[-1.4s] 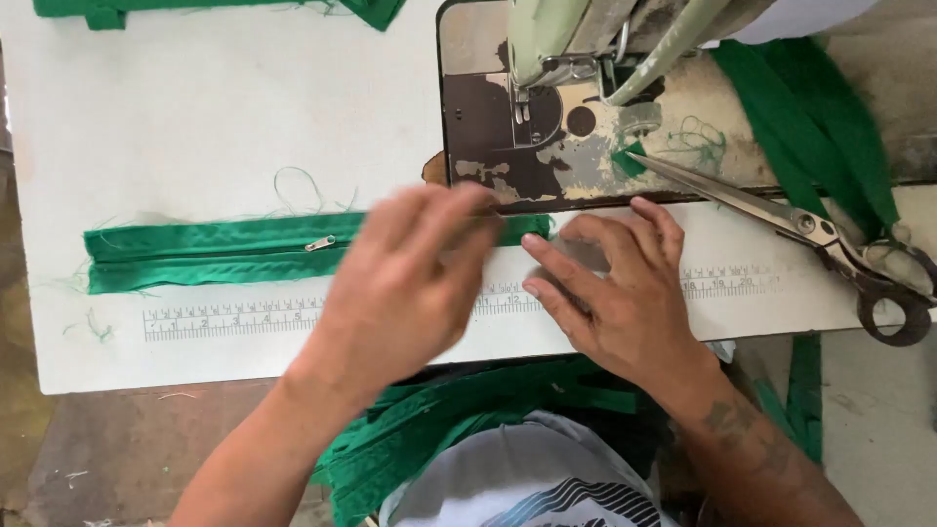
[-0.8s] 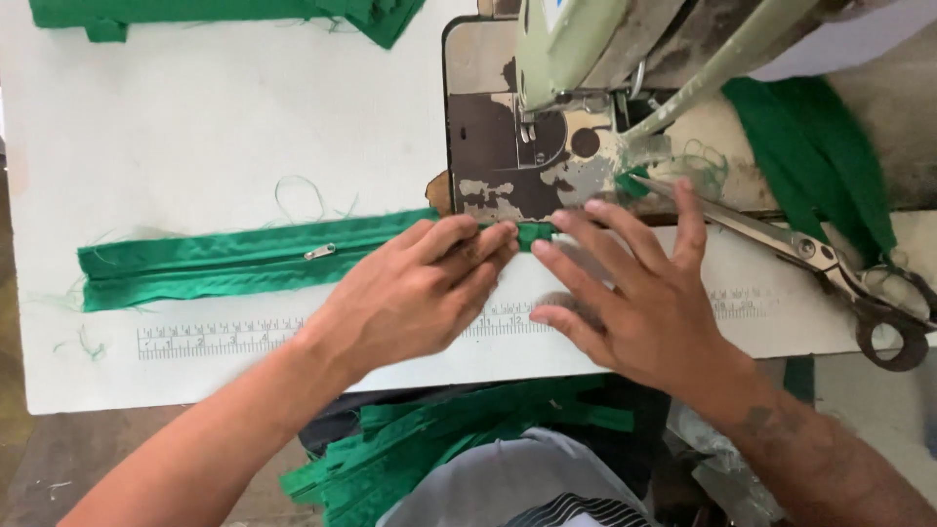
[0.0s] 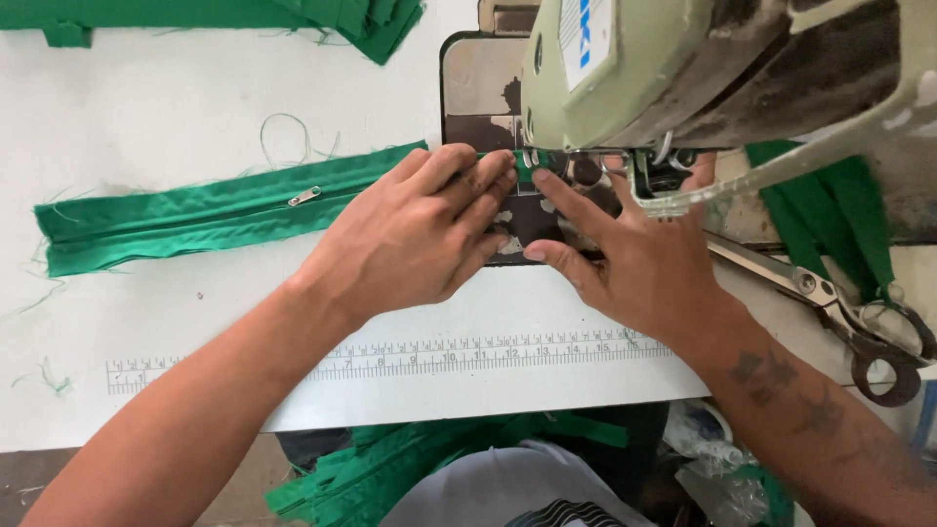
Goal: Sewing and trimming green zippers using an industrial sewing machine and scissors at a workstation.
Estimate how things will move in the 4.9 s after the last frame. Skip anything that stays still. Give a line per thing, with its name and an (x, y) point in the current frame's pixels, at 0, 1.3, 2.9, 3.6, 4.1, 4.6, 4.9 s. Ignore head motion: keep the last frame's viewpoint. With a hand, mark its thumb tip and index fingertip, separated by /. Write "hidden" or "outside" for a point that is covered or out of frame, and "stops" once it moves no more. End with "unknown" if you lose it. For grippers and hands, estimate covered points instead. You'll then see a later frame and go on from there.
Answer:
green zipper with fabric strips: (293, 201) (291, 177) (273, 165) (228, 153) (220, 302) (229, 324) (236, 319)
large metal scissors: (810, 285) (810, 285) (810, 285) (810, 285) (734, 276) (700, 346) (694, 343)
left hand: (511, 241)/(507, 174) (513, 235)/(513, 172) (501, 106)/(509, 104) (382, 37)/(401, 29) (449, 328)/(457, 314) (460, 338)/(460, 327) (447, 359)/(462, 352)
right hand: (536, 261)/(532, 181) (649, 164)/(672, 129) unknown

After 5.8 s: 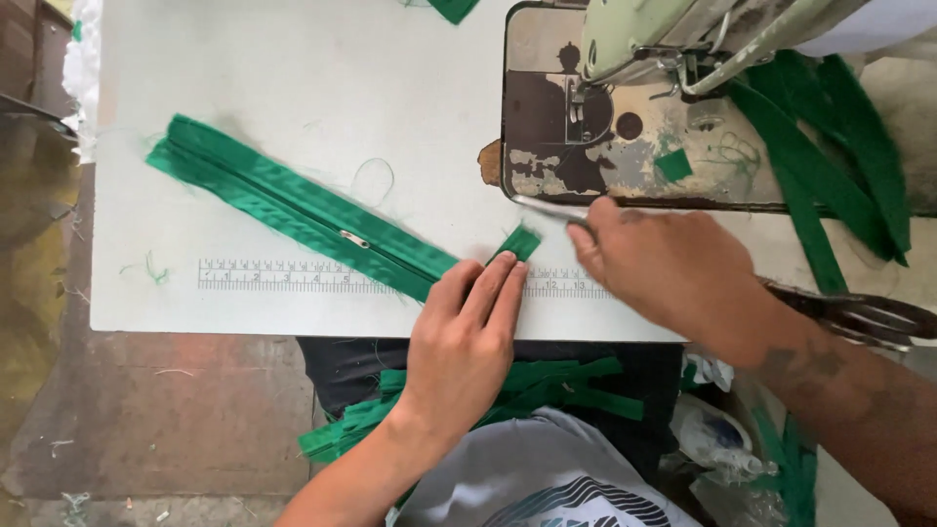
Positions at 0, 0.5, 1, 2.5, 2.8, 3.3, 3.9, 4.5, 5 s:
green zipper with fabric strips: (348, 236) (336, 222) (364, 241) (388, 236) (389, 237) (392, 277) (393, 277) (395, 291) (396, 286)
large metal scissors: (747, 283) (851, 234) (871, 233) (871, 233) (871, 233) (841, 252) (687, 415) (668, 390) (660, 375)
left hand: (500, 292)/(519, 264) (472, 263)/(478, 246) (492, 233)/(560, 236) (555, 267)/(572, 230) (547, 264)/(572, 241) (562, 262)/(571, 246) (559, 259)/(571, 240) (531, 251)/(561, 242) (516, 248)/(556, 244)
right hand: (583, 239)/(621, 236) (724, 189)/(730, 165) (628, 242)/(620, 238) (590, 286)/(620, 222) (603, 302)/(610, 221) (862, 363)/(889, 282) (765, 481)/(708, 433) (693, 479)/(675, 395) (665, 450)/(671, 359)

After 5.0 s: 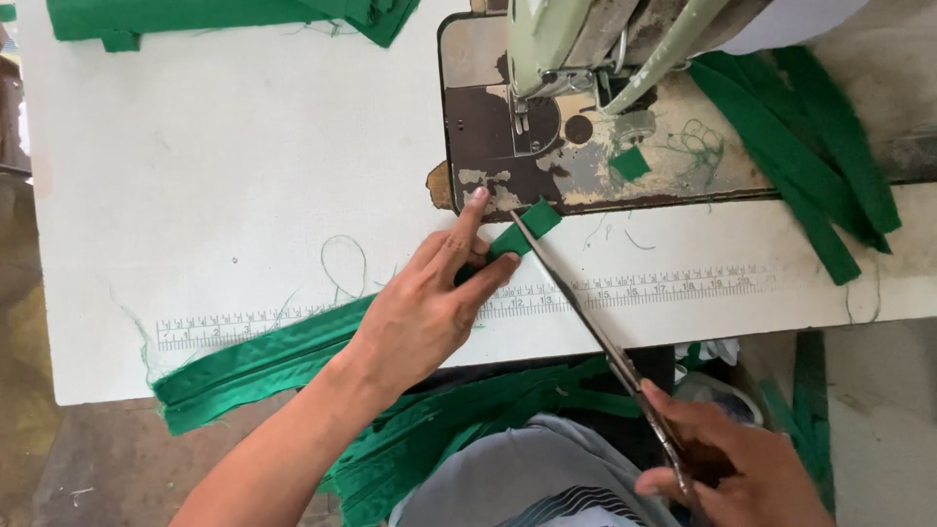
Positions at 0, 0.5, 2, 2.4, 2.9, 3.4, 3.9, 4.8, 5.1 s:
green zipper with fabric strips: (346, 328) (312, 233) (306, 191) (316, 195) (335, 235) (320, 319) (514, 294) (521, 346) (522, 339)
large metal scissors: (632, 384) (744, 160) stops
left hand: (467, 272)/(507, 264) (462, 246)/(486, 238) (501, 263)/(504, 195) (517, 264)/(508, 193) (458, 263)/(471, 230) (513, 267)/(509, 230) (573, 349)/(577, 304) (505, 213)/(492, 168) (503, 212)/(493, 168)
right hand: (648, 457)/(647, 362) (737, 254)/(750, 185) (562, 179)/(596, 170) (541, 184)/(556, 178) (529, 204)/(542, 153) (531, 233)/(519, 203) (519, 243)/(514, 221) (524, 207)/(536, 164) (524, 181)/(522, 164)

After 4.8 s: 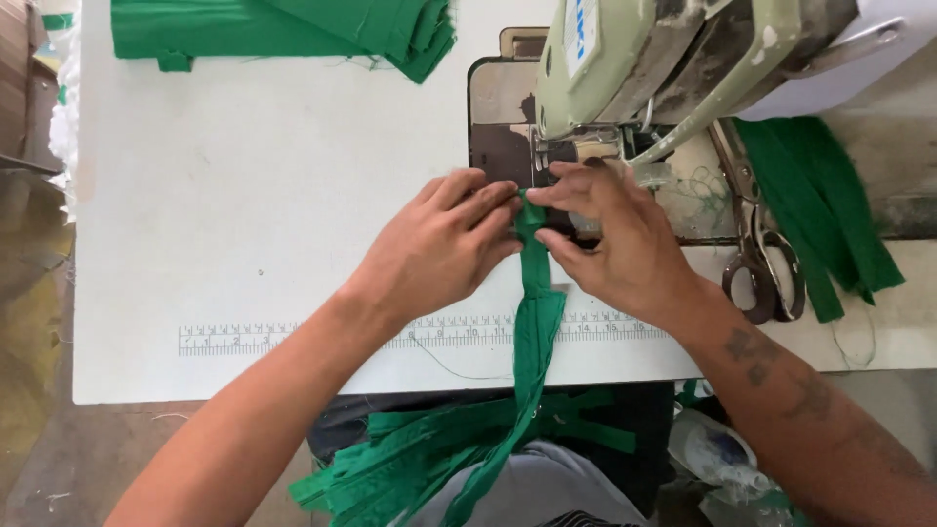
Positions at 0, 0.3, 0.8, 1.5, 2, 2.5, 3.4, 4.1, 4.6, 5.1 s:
green zipper with fabric strips: (531, 373) (532, 366) (529, 367) (530, 369) (530, 367) (527, 366) (355, 252) (347, 176) (337, 172) (335, 171)
left hand: (523, 246)/(513, 204) (521, 245)/(513, 203) (526, 216)/(520, 200) (510, 201)/(519, 195) (520, 227)/(519, 220) (512, 209)/(520, 206) (470, 244)/(528, 187) (509, 223)/(526, 202) (496, 218)/(519, 203) (495, 223)/(522, 200)
right hand: (539, 241)/(554, 202) (541, 216)/(540, 201) (541, 223)/(537, 204) (538, 205)/(536, 196) (538, 217)/(533, 207) (537, 209)/(533, 200) (538, 280)/(543, 215) (547, 249)/(550, 199) (527, 217)/(531, 194) (538, 217)/(543, 186)

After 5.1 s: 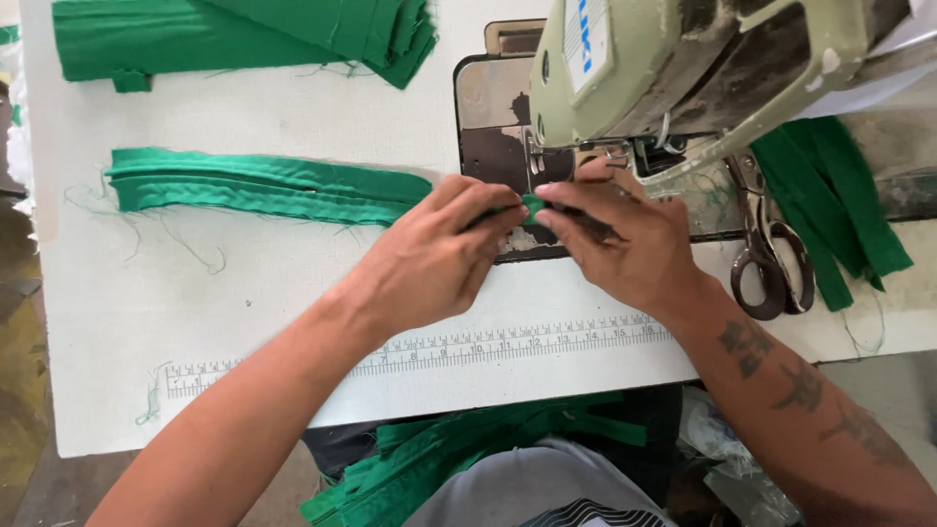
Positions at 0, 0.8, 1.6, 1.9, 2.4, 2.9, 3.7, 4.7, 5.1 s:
green zipper with fabric strips: (322, 192) (329, 192) (332, 193) (335, 192) (330, 199) (335, 190) (339, 182) (343, 188) (342, 171)
left hand: (498, 236)/(524, 210) (525, 202)/(512, 212) (529, 198)/(522, 206) (526, 204)/(520, 197) (503, 202)/(515, 200) (507, 256)/(522, 230) (541, 244)/(534, 177) (542, 271)/(536, 195) (535, 253)/(535, 174)
right hand: (541, 224)/(546, 192) (546, 218)/(544, 198) (546, 222)/(548, 198) (548, 224)/(550, 188) (543, 257)/(534, 227) (551, 259)/(544, 218) (558, 235)/(560, 178) (562, 230)/(557, 184) (561, 223)/(557, 177)

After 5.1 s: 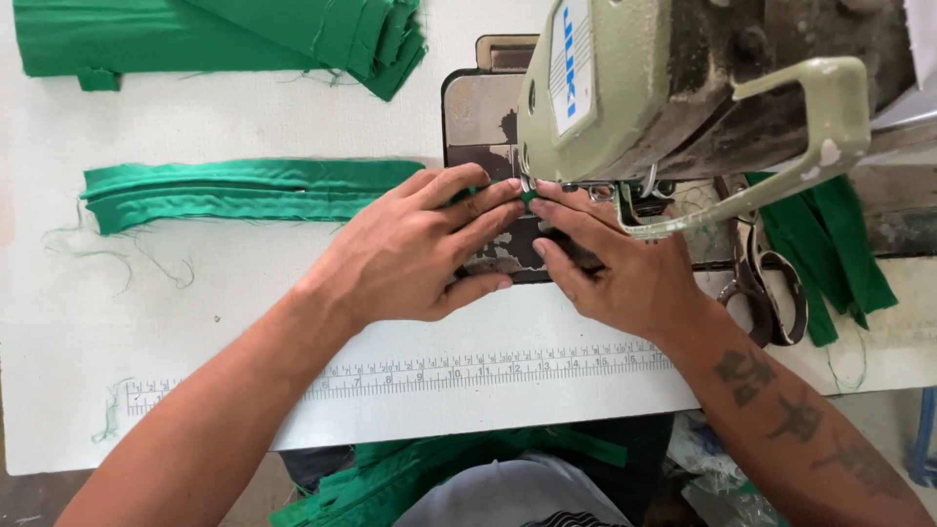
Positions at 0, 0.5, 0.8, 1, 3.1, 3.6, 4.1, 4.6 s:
green zipper with fabric strips: (313, 190) (310, 189) (310, 191) (309, 190) (290, 174) (287, 161) (164, 193) (225, 398)
left hand: (513, 283)/(516, 201) (511, 279)/(511, 198) (514, 278)/(513, 203) (510, 278)/(508, 201) (480, 152)/(496, 162) (498, 136)/(526, 130) (337, 16)/(370, 2) (473, 402)/(466, 407)
right hand: (542, 250)/(538, 204) (537, 255)/(535, 205) (562, 215)/(601, 157) (630, 135)/(574, 158) unknown

